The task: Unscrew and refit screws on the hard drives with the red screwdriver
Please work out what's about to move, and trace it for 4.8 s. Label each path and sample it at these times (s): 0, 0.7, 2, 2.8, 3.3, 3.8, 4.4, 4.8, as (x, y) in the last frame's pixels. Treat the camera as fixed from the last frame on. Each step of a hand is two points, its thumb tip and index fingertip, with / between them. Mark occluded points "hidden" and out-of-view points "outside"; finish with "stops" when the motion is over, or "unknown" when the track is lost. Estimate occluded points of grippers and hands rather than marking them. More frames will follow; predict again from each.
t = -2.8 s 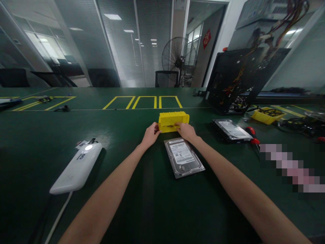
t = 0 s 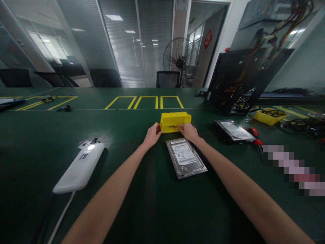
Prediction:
left hand: (162, 132)/(162, 129) (163, 131)/(162, 128) (162, 131)/(162, 129) (171, 138)/(168, 138) (187, 188)/(165, 141) (181, 182)/(168, 142) (183, 182)/(172, 147) (184, 182)/(172, 147)
right hand: (179, 129)/(177, 128) (178, 128)/(177, 128) (181, 130)/(179, 127) (171, 137)/(172, 137) (175, 137)/(174, 138) (174, 136)/(174, 138) (166, 139)/(164, 139) (166, 139)/(164, 139)

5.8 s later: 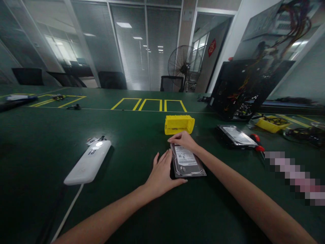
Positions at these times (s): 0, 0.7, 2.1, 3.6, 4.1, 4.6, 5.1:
red and black screwdriver: (259, 148) (259, 148) hidden (258, 135) (192, 108) (183, 118) (182, 119)

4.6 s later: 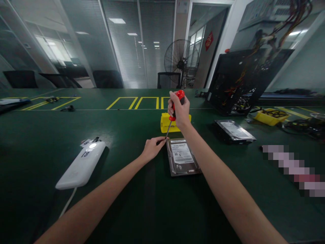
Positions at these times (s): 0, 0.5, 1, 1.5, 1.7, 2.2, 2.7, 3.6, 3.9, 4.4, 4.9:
right hand: (172, 92)/(173, 98) (168, 93)/(170, 98) (167, 93)/(168, 99) (168, 94)/(169, 99) (168, 94)/(169, 99) (167, 94)/(168, 99) (166, 95)/(166, 99) (166, 95)/(166, 98) (165, 95)/(165, 99) (166, 95)/(165, 94) (159, 97)/(162, 95)

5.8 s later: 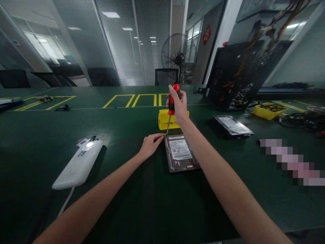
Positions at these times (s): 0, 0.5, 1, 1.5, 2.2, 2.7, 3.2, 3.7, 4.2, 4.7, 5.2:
right hand: (172, 88)/(175, 91) (176, 85)/(169, 86) (177, 87)/(169, 88) (176, 86)/(168, 87) (176, 87)/(168, 89) (173, 86)/(167, 89) (172, 88)/(164, 88) (175, 85)/(169, 87) (172, 87)/(168, 88) stops

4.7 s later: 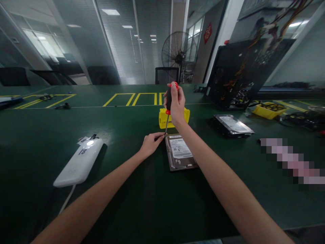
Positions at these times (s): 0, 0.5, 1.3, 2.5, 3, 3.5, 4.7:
red and black screwdriver: (169, 108) (168, 109) (161, 109) (164, 108) stops
left hand: (164, 136)/(168, 134) (164, 136)/(167, 134) (164, 136)/(168, 134) (164, 137)/(164, 129) stops
right hand: (174, 85)/(168, 87) (173, 86)/(167, 87) (153, 93)/(158, 90) (170, 87)/(158, 92) (161, 91)/(159, 94) (162, 91)/(165, 92) (166, 91)/(162, 94)

